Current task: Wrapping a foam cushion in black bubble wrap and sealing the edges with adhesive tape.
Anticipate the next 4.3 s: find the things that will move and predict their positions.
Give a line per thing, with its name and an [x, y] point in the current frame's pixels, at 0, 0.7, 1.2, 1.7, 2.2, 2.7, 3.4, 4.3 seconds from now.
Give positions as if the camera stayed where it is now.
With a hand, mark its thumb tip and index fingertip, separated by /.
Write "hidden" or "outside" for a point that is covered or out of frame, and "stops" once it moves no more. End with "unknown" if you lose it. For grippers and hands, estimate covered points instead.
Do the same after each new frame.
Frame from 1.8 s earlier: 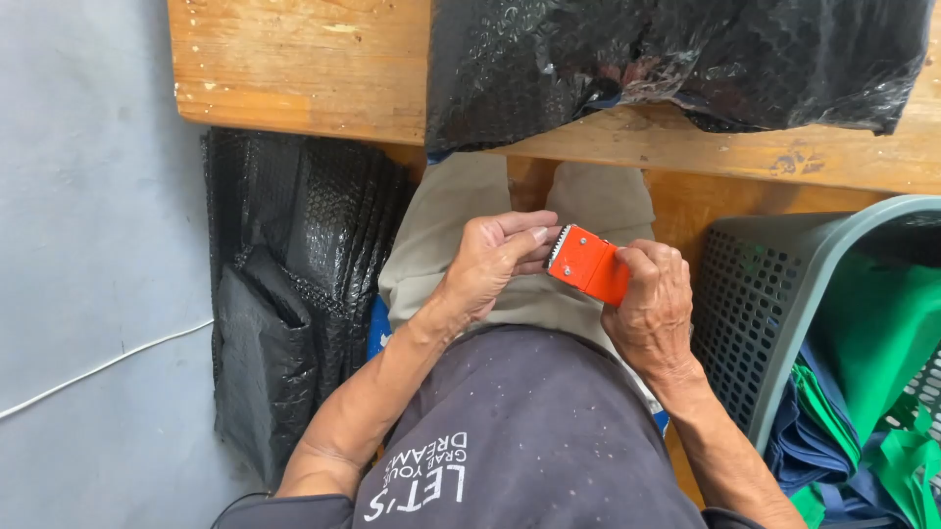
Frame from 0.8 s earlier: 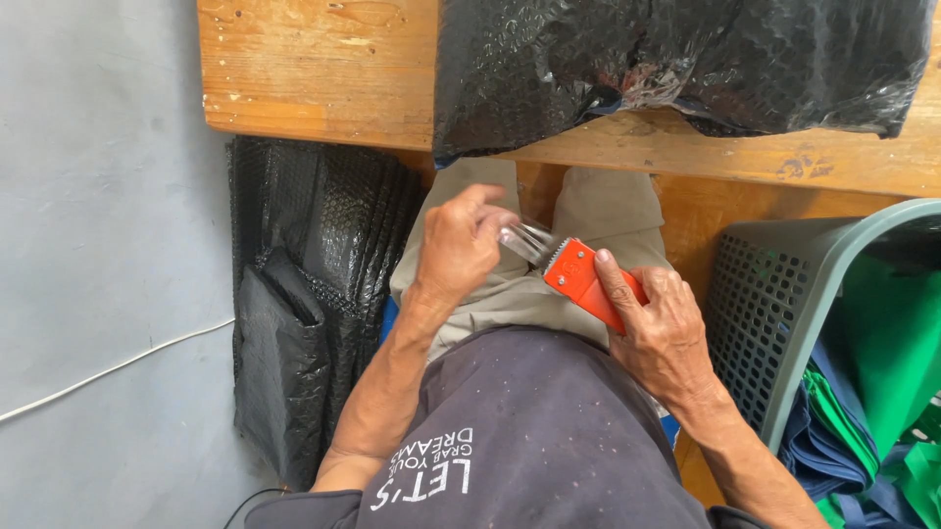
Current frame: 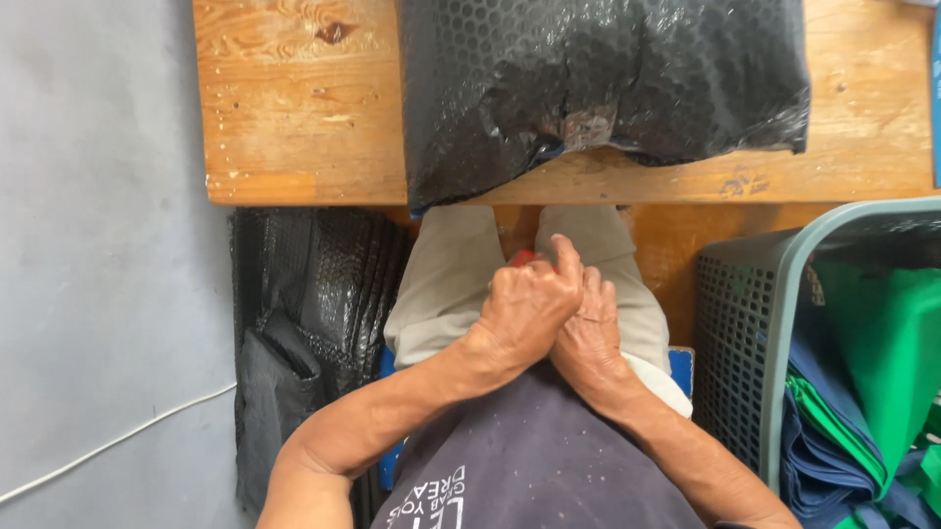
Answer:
red tape dispenser with clear tape roll: [523, 260] [550, 266] [895, 115] [801, 151] stops
short strip of clear tape: [512, 268] [542, 272] [571, 276] [569, 260] [550, 304] [597, 295] [521, 269] [478, 231]
left hand: [548, 273]/[560, 238] [614, 306]/[667, 252] [523, 285]/[511, 235] [492, 255]/[504, 234] [482, 274]/[509, 269] [477, 274]/[500, 273] [491, 254]/[485, 232] [428, 191]/[433, 172]
right hand: [542, 295]/[543, 262] [583, 271]/[585, 287] [895, 143]/[897, 109] [642, 248]/[692, 207] [567, 312]/[558, 319] [605, 294]/[616, 314] [544, 284]/[528, 270] [489, 236]/[481, 198]

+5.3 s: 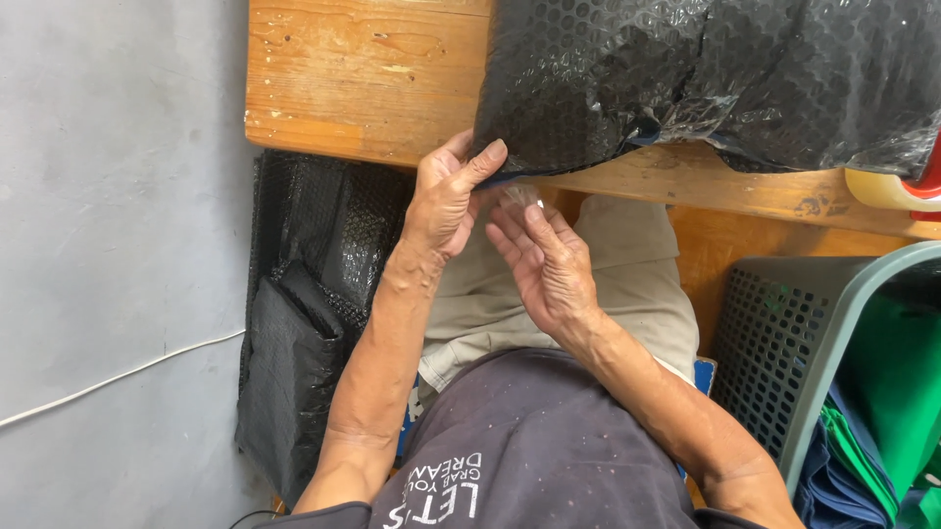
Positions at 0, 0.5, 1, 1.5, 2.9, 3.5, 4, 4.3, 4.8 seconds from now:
cushion in black bubble wrap: [709, 71] [694, 68] [683, 64] [685, 66] [687, 68] [686, 55] [684, 47] [695, 38] [695, 36]
short strip of clear tape: [519, 203] [524, 200] [525, 199] [515, 206] [526, 212] [517, 179] [527, 153] [520, 148] [516, 131]
left hand: [508, 143]/[506, 123] [514, 155]/[519, 144] [515, 149]/[519, 139] [515, 153]/[520, 144] [507, 158]/[514, 150] [501, 185]/[515, 154] [514, 161]/[512, 160] [509, 160]/[511, 160] [517, 149]/[467, 157]
right hand: [531, 212]/[524, 200] [549, 258]/[556, 229] [566, 168]/[534, 161] [540, 190]/[528, 189] [538, 219]/[530, 229] [539, 168]/[531, 187] [518, 183]/[554, 145] [514, 132]/[553, 148] [531, 88]/[589, 80]

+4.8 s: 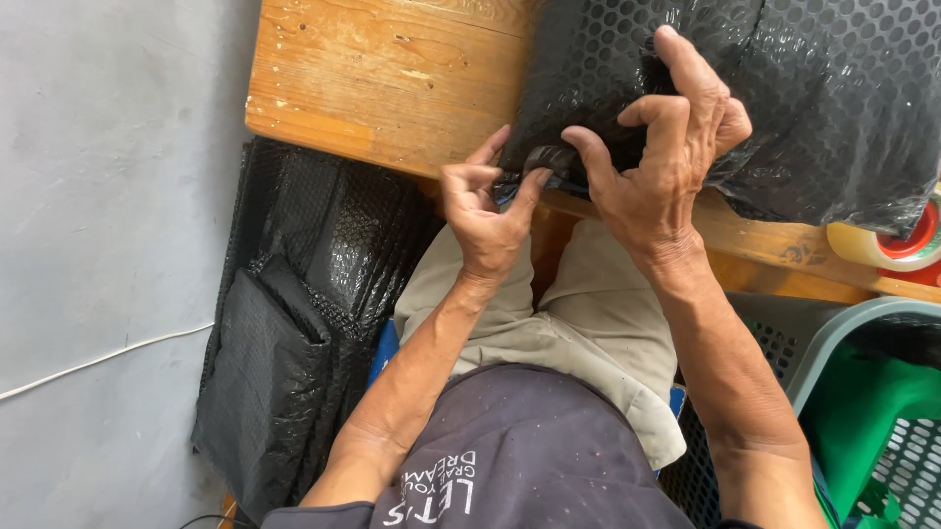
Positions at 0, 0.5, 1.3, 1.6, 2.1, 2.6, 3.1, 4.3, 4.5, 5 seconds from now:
cushion in black bubble wrap: [732, 93] [732, 95] [737, 97] [733, 99] [736, 96] [763, 9] [768, 7] outside outside outside
left hand: [544, 176]/[494, 177] [524, 163]/[510, 169] [510, 181]/[510, 155] [510, 172]/[508, 161] [510, 163]/[509, 159] [566, 174]/[516, 153] [530, 151]/[535, 154] [486, 91]/[397, 27] outside [669, 147]/[732, 114]
right hand: [568, 119]/[628, 120] [539, 161]/[615, 98] [504, 138]/[597, 96] [525, 167]/[592, 94] [541, 140]/[592, 97] [552, 147]/[588, 98] [756, 89]/outside outside [784, 154]/outside [622, 202]/[666, 178]

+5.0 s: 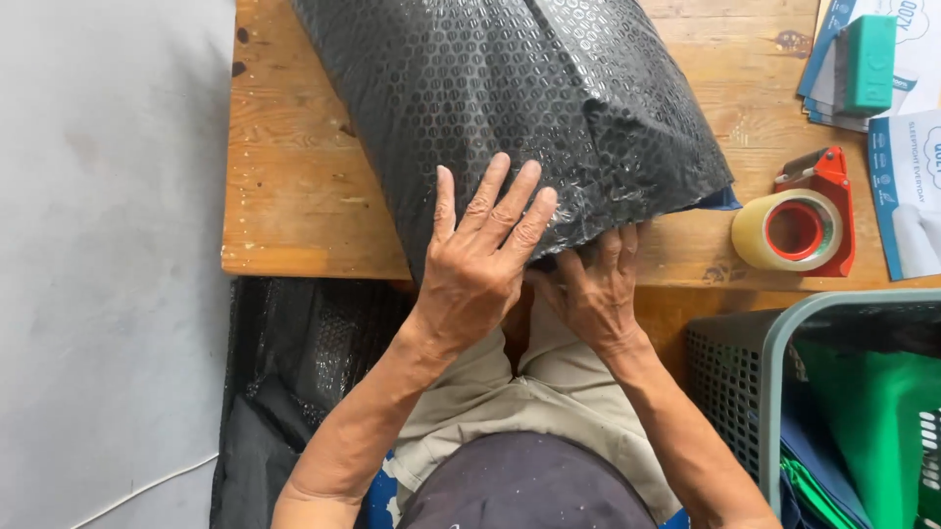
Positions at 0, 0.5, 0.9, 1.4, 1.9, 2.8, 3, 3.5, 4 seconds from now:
cushion in black bubble wrap: [507, 103] [494, 79] [476, 102] [471, 130] [478, 155] [484, 169] [493, 170] stops
left hand: [521, 225]/[553, 194] [492, 244]/[521, 224] [448, 271]/[484, 244] [569, 161]/[580, 80] [568, 221]/[577, 137] [559, 284]/[556, 194] [487, 220]/[553, 200] [479, 213]/[552, 206] [463, 246]/[543, 250]
right hand: [528, 268]/[557, 241] [502, 242]/[518, 220] [483, 239]/[489, 222] [448, 252]/[460, 220] [481, 297]/[489, 294] [541, 266]/[541, 273] [516, 257]/[506, 268] [516, 267]/[517, 279] [520, 294]/[528, 303]

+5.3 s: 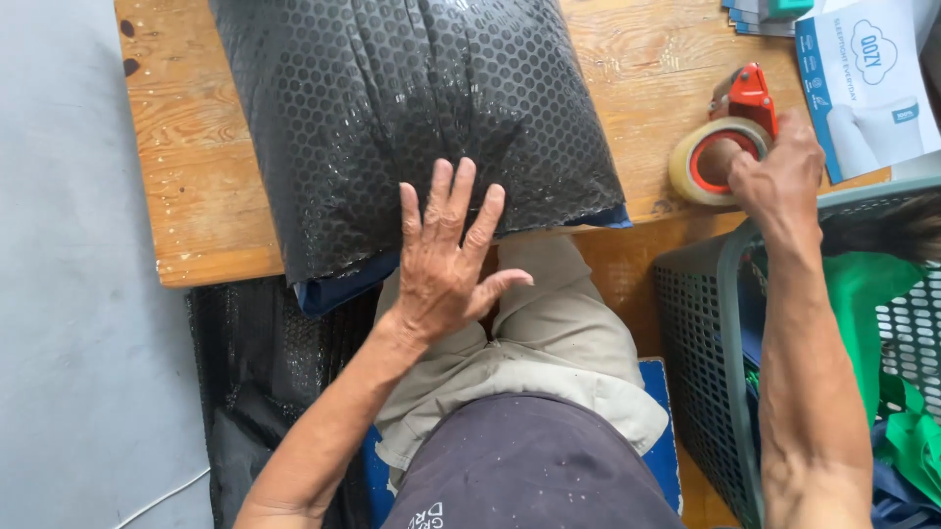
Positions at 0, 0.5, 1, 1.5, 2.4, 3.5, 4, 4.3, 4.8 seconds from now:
red tape dispenser with clear tape roll: [725, 147] [594, 309] [555, 331] [542, 335] [527, 336] [541, 295] [526, 304] [576, 281] [757, 179]
longer strip of clear tape: hidden hidden hidden hidden hidden [431, 239] [557, 300] [627, 334] [610, 221]
left hand: [537, 280]/[496, 191] [540, 273]/[564, 274] [521, 310]/[527, 302] [495, 303]/[506, 301] [473, 313]/[457, 272] [378, 216]/[366, 103] [598, 332]/[623, 303] [701, 382]/[694, 329] [573, 215]/[551, 148]
right hand: [747, 153]/[764, 137] [646, 315]/[626, 288] [600, 336]/[574, 304] [587, 337]/[546, 305] [574, 338]/[530, 318] [600, 305]/[537, 275] [579, 336]/[571, 335] [606, 320]/[588, 300] [782, 194]/[811, 104]

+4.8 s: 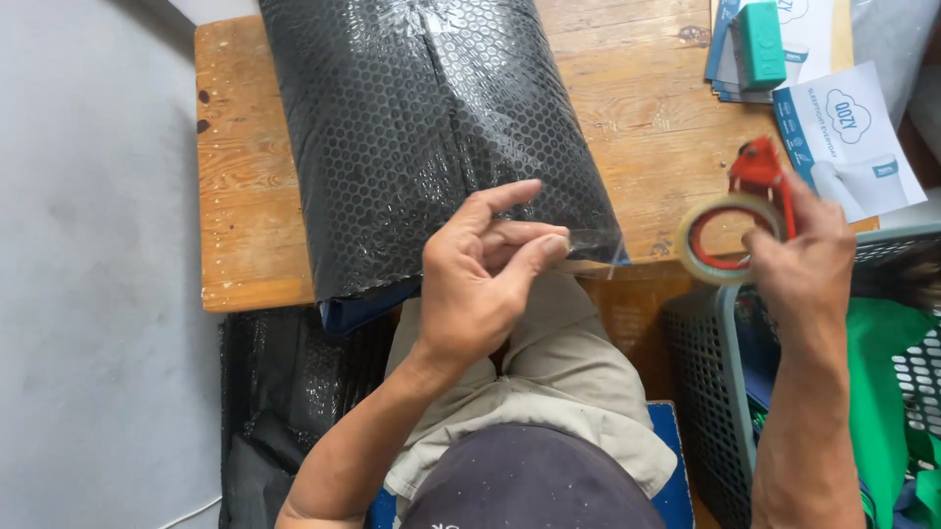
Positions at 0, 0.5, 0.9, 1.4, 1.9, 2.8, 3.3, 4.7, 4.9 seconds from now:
red tape dispenser with clear tape roll: [738, 223] [706, 177] stops
cushion in black bubble wrap: [434, 135] [434, 135] [434, 135] [434, 135] [434, 135] [448, 178] [456, 168] stops
longer strip of clear tape: [591, 247] [525, 279] [518, 294] [502, 382] [507, 366] [515, 346] [483, 299] [483, 292] [492, 291]
left hand: [560, 241]/[542, 188] [408, 286]/[444, 262] [398, 316]/[450, 300] [418, 343]/[469, 347] [476, 347]/[451, 399] [444, 272]/[438, 274] [443, 266]/[433, 268] [435, 264]/[441, 254] [433, 262]/[439, 253]
right hand: [761, 236]/[779, 159] [677, 218]/[738, 174] [504, 323]/[521, 312] [523, 378]/[525, 380] [574, 401]/[554, 410] [512, 326]/[510, 317] [483, 287]/[476, 277] [484, 253]/[489, 270] [524, 255]/[503, 267]

